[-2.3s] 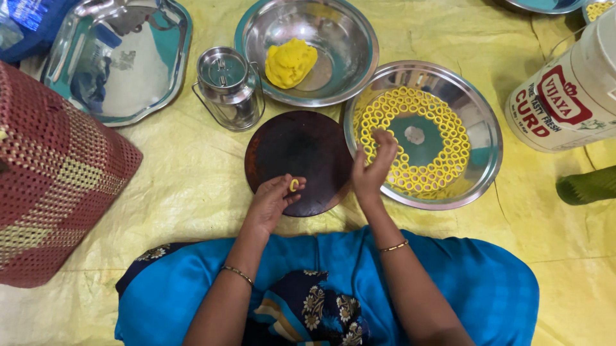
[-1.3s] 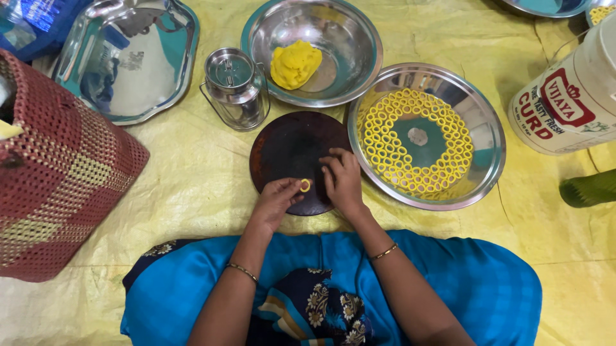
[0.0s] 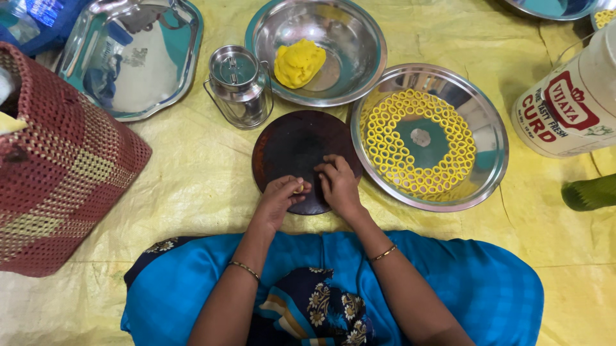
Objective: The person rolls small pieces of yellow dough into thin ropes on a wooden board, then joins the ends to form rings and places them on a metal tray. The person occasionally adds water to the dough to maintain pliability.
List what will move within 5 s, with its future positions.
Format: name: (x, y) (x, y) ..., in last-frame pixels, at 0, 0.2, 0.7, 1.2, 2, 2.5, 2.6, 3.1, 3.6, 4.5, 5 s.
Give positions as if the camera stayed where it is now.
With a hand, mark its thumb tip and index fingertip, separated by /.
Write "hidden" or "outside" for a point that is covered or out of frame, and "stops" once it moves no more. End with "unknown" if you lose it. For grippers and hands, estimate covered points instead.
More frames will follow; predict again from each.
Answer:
small yellow dough ring: (300, 187) (298, 183) (300, 181) (299, 177) (311, 177) (309, 171) (310, 172) (311, 174) (317, 176) (310, 182) (410, 136)
left hand: (301, 177)/(301, 186) (291, 172)/(301, 179) (296, 178)/(300, 180) (298, 179)/(302, 181) (300, 175)/(308, 173) (326, 195)/(310, 169) (327, 198)/(310, 168) (322, 200)/(309, 172) (311, 190)/(311, 178) (306, 185)/(305, 179) (301, 186)/(301, 180)
right hand: (321, 175)/(319, 168) (322, 175)/(320, 167) (321, 177)/(319, 170) (319, 180)/(316, 173) (325, 174)/(319, 168) (321, 180)/(314, 173) (321, 179)/(313, 173) (317, 179)/(316, 177) (323, 176)/(320, 177) (313, 183)/(313, 179) (408, 142)/(412, 134)

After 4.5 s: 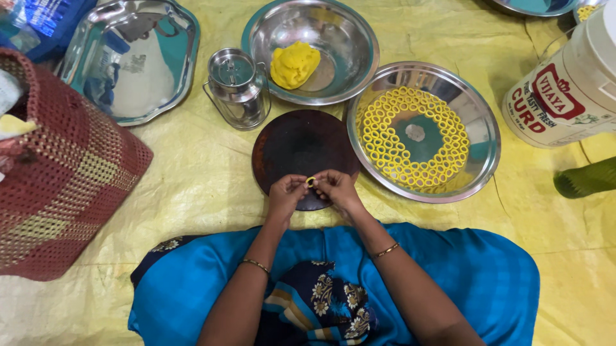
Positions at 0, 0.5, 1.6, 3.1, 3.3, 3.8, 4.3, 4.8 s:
small yellow dough ring: (311, 182) (407, 134) hidden hidden hidden hidden hidden hidden
small steel can with handle: (239, 97) (239, 97) (239, 97) (239, 97) (239, 97) (239, 97) (243, 102) (221, 104)
round steel lid: (230, 68) (230, 68) (230, 68) (230, 68) (230, 68) (230, 68) (234, 76) (210, 78)
left hand: (307, 184)/(306, 179) (302, 185)/(303, 180) (304, 184)/(306, 181) (304, 187)/(306, 184) (301, 186)/(302, 183) (284, 173)/(282, 174) (215, 100)/(209, 88) (184, 92)/(182, 91)
right hand: (314, 182)/(314, 179) (405, 140)/(409, 132) (418, 157)/(418, 155) (421, 160)/(415, 155) (425, 156)/(419, 149) (315, 172)/(315, 157) (299, 183)/(302, 167) (300, 182)/(303, 166)

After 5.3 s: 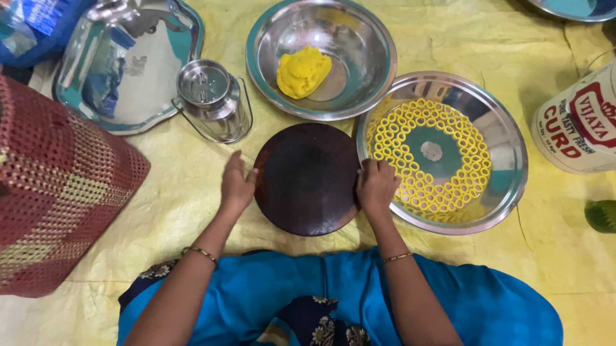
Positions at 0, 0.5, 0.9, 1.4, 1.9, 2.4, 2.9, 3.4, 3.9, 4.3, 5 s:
round dark wooden board: (309, 180) (313, 182) (324, 190) stops
steel mixing bowl: (321, 59) (321, 59) (321, 59) (330, 77) stops
large yellow dough lump: (302, 72) (302, 72) (302, 72) (310, 83) (315, 84) (313, 81) (319, 97) (340, 182) (325, 194) (327, 203) (325, 204)
left hand: (256, 167)/(239, 147) (261, 188)/(262, 170) (292, 125)/(268, 117) (286, 110)/(255, 100) (326, 107)/(324, 63) (320, 93)/(318, 63) (304, 98)/(299, 82) (330, 175)/(320, 160) (317, 193)/(308, 168) (330, 202)/(314, 173) (323, 197)/(311, 180)
right hand: (361, 171)/(365, 164) (372, 169)/(373, 166) (306, 197)/(310, 181) (302, 198)/(313, 183) (306, 200)/(316, 184) (304, 201)/(316, 185) (345, 160)/(348, 155) (367, 161)/(351, 150) (332, 185)/(338, 151) (327, 188)/(329, 175) (349, 167)/(349, 166)

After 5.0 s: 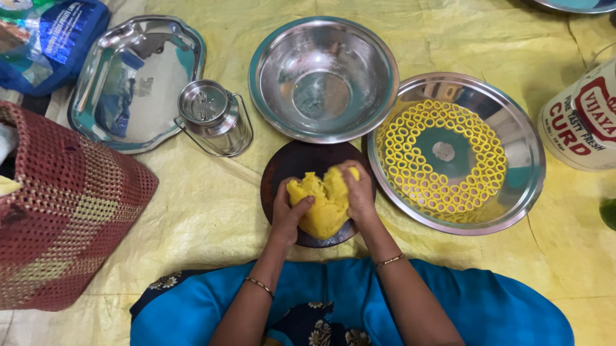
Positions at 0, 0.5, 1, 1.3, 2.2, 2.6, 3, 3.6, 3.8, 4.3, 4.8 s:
large yellow dough lump: (318, 206) (312, 203) (286, 170) (304, 76) (326, 86) stops
smaller yellow dough piece: (343, 181) (361, 178) (349, 184) (346, 191) (340, 193) (318, 183) (313, 172) (313, 163) (315, 180) (321, 194) (314, 184)
left hand: (313, 199)/(303, 183) (296, 192)/(286, 180) (252, 161)/(263, 152) (308, 56)/(289, 45) (342, 126)/(332, 96) (268, 214)/(262, 199) (283, 210)/(258, 190) stops
right hand: (340, 169)/(340, 168) (387, 160)/(370, 158) (380, 161)/(366, 159) (373, 162)/(363, 162) (359, 157)/(353, 161) (290, 205)/(294, 173) (284, 190)/(284, 165) (279, 182)/(288, 159) (285, 224)/(285, 185) (322, 206)/(336, 193) (292, 161)/(305, 162)

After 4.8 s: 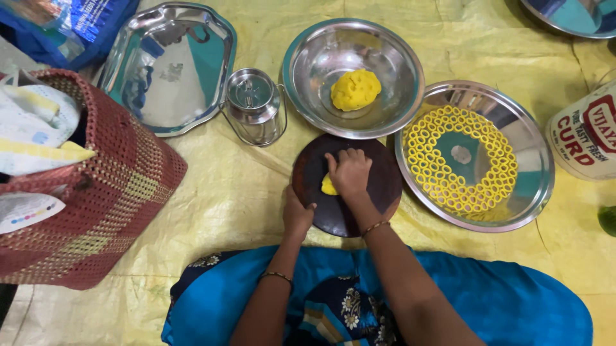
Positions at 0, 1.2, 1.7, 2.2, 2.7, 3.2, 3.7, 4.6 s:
round steel lid: (249, 89) (249, 89) (252, 87) (255, 76) (253, 176) (265, 170) (273, 164) (279, 166)
left hand: (315, 204)/(291, 183) (274, 124)/(249, 99) (266, 112)/(254, 65) (273, 95)/(252, 44) (235, 172)/(237, 155) (249, 161)/(253, 152) (258, 152)/(259, 143) (267, 153)/(268, 144)
right hand: (328, 156)/(340, 158) (327, 207)/(339, 175) (326, 211)/(334, 184) (327, 210)/(334, 187) (335, 202)/(337, 196) (254, 91)/(250, 86) (251, 85)/(250, 83) (254, 89)/(258, 77)

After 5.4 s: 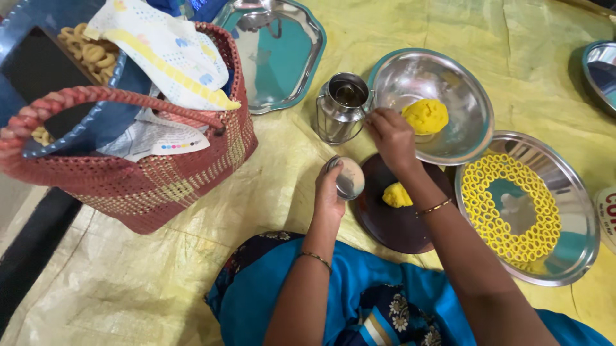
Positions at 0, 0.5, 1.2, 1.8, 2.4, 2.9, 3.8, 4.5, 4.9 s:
round steel lid: (345, 179) (344, 179) (344, 180) (340, 185) (337, 190) (340, 189) (342, 187) (344, 180) (341, 171)
small steel ladle: (356, 104) (355, 100) (369, 96) (445, 192) (453, 201) (466, 195) (404, 86) (360, 104) (365, 100)
left hand: (340, 164)/(340, 157) (340, 164)/(340, 157) (340, 166)/(340, 158) (324, 165)/(334, 163) (323, 170)/(333, 168) (327, 171)/(335, 167) (324, 171)/(335, 168) (326, 171)/(330, 168) (318, 166)/(328, 158)
right hand: (366, 122)/(370, 116) (361, 134)/(364, 128) (389, 117)/(399, 112) (456, 240)/(465, 234) (464, 260)/(463, 247) (470, 246)/(478, 240) (443, 97)/(450, 96) (376, 93)/(385, 88) (390, 93)/(400, 88)

